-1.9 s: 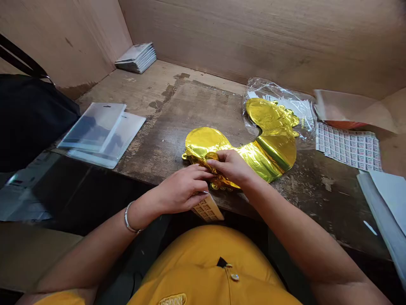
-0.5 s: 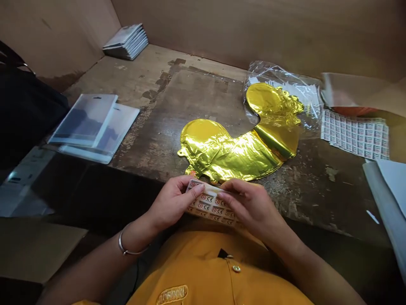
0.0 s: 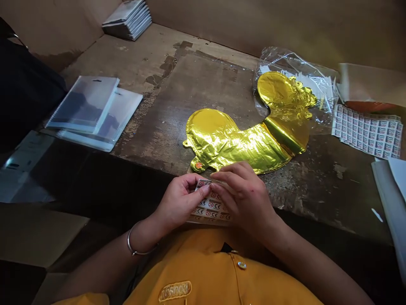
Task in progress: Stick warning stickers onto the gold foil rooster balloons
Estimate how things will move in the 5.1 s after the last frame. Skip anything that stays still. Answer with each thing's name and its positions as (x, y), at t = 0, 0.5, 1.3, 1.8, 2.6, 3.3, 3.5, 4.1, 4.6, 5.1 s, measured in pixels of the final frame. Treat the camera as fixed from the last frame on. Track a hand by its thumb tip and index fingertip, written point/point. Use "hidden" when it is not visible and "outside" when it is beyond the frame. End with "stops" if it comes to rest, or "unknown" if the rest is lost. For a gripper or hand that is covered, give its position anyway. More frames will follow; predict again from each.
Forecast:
sheet of CE warning stickers: (210, 206) (205, 199) (204, 202) (204, 201) (210, 205) (210, 202) (213, 203) (215, 201) (215, 201) (211, 206)
left hand: (215, 188)/(212, 189) (207, 182)/(213, 190) (207, 181)/(215, 187) (208, 181)/(214, 187) (211, 188)/(214, 192) (210, 186)/(212, 197) (211, 187)/(210, 196) (212, 191)/(216, 195) (212, 191)/(217, 194) (213, 193)/(215, 198)
right hand: (215, 184)/(212, 179) (215, 187)/(209, 181) (215, 192)/(205, 184) (215, 188)/(208, 179) (213, 183)/(210, 181) (216, 181)/(214, 181) (218, 184)/(216, 178) (216, 187)/(215, 189) (216, 186)/(213, 189) (216, 195)/(211, 191)

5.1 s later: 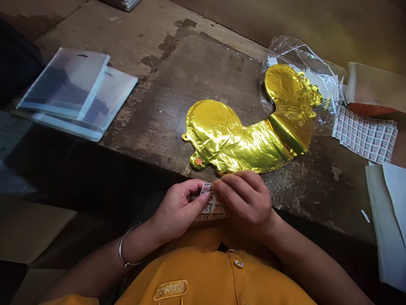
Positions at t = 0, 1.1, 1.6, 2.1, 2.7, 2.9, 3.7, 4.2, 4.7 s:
sheet of CE warning stickers: (211, 206) (210, 205) (218, 198) (209, 192) stops
left hand: (214, 193)/(215, 198) (214, 192)/(218, 188) (197, 188)/(205, 189) (199, 186)/(201, 188) (198, 186)/(202, 187) (199, 186)/(202, 188) (199, 186)/(201, 190) (189, 187)/(195, 190) (188, 181)/(195, 183)
right hand: (217, 195)/(212, 190) (219, 196)/(214, 194) (237, 159)/(238, 162) (213, 150)/(213, 154) (209, 151)/(210, 156) (210, 151)/(210, 156) (209, 151)/(217, 147) (206, 169)/(196, 161) (201, 164)/(198, 157)

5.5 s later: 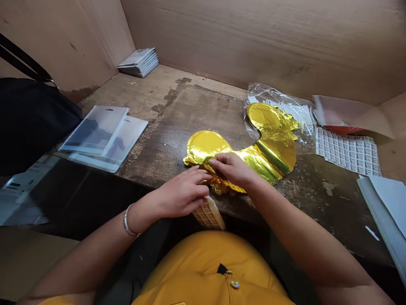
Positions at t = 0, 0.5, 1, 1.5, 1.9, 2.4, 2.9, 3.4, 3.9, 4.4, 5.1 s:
sheet of CE warning stickers: (209, 213) (209, 214) (211, 213) (284, 237) (337, 285) (255, 245) (178, 223) (192, 226) (211, 221) (208, 219) (217, 223)
gold foil balloon: (240, 158) (233, 152) (275, 130) (272, 125) stops
left hand: (204, 200)/(204, 202) (202, 196)/(203, 202) (203, 195)/(205, 199) (260, 214)/(249, 214) (316, 266)/(293, 255) (213, 236)/(193, 197) (166, 216)/(165, 203) (168, 219)/(163, 209) (179, 214)/(176, 216) (191, 208)/(184, 211) (221, 211)/(218, 213)
right hand: (208, 159)/(217, 172) (246, 149)/(245, 151) (295, 130)/(296, 125) (358, 249)/(318, 235) (390, 291)/(355, 268) (285, 244)/(270, 230) (207, 220)/(206, 211) (229, 228)/(225, 218) (236, 218)/(233, 222) (235, 212)/(233, 214) (229, 214)/(227, 217)

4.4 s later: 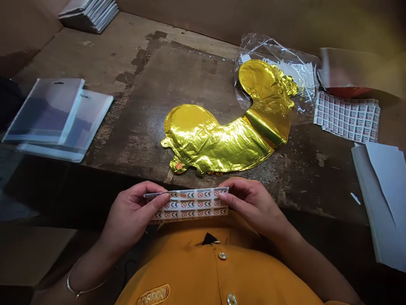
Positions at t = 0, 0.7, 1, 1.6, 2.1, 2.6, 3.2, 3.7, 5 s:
sheet of CE warning stickers: (189, 204) (199, 207) (182, 223) (180, 222) (176, 220) (134, 191) (142, 178) (141, 177) (185, 192)
left hand: (170, 194)/(164, 197) (202, 194)/(200, 197) (200, 196)/(200, 200) (198, 194)/(200, 198) (199, 192)/(196, 197) (182, 194)/(189, 196) (180, 187)/(182, 190) stops
right hand: (218, 195)/(216, 196) (212, 196)/(210, 200) (213, 192)/(211, 189) (213, 191)/(206, 188) (212, 199)/(203, 201) (208, 146)/(209, 150) (190, 151)/(191, 154) (188, 152)/(190, 156) (204, 147)/(198, 144)

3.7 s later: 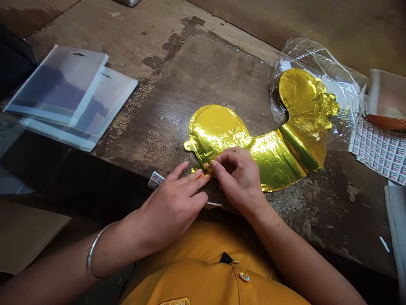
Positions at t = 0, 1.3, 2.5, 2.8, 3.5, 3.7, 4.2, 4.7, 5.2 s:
sheet of CE warning stickers: (157, 181) (206, 208) (209, 202) (205, 204) (227, 211) (217, 207) (199, 226) (196, 237) (194, 238)
gold foil balloon: (247, 147) (247, 147) (257, 146) (270, 111) (308, 106) stops
left hand: (202, 200)/(200, 204) (203, 201)/(202, 206) (214, 183)/(208, 188) (210, 181)/(207, 190) (223, 195)/(221, 198) (219, 202)/(215, 197) (217, 207)/(211, 212) (219, 208)/(211, 214) (221, 208)/(210, 214)
right hand: (215, 161)/(216, 166) (234, 159)/(226, 153) (232, 176)/(228, 157) (294, 119)/(290, 120) (250, 196)/(246, 172) (237, 197)/(235, 201) (233, 205)/(231, 209) (229, 206)/(224, 198) (231, 218)/(223, 212)

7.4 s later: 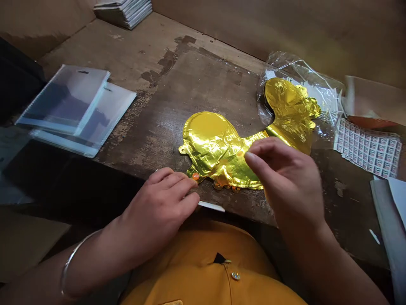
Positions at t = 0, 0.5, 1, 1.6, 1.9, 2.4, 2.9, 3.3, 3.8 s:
sheet of CE warning stickers: (207, 206) (205, 202) (204, 203) (204, 202) (204, 203) (204, 202) (204, 202) (202, 202) (192, 200)
left hand: (195, 198)/(195, 203) (194, 197)/(193, 200) (194, 195)/(195, 198) (196, 195)/(195, 199) (195, 195)/(195, 198) (195, 195)/(195, 198) (195, 195)/(196, 198) (193, 193)/(196, 196) (178, 193)/(180, 196)
right hand: (240, 161)/(240, 164) (212, 161)/(212, 167) (208, 162)/(209, 167) (207, 164)/(207, 169) (207, 164)/(207, 168) (205, 164)/(207, 169) (201, 165)/(210, 163) (212, 169)/(201, 163) (206, 171)/(197, 165)

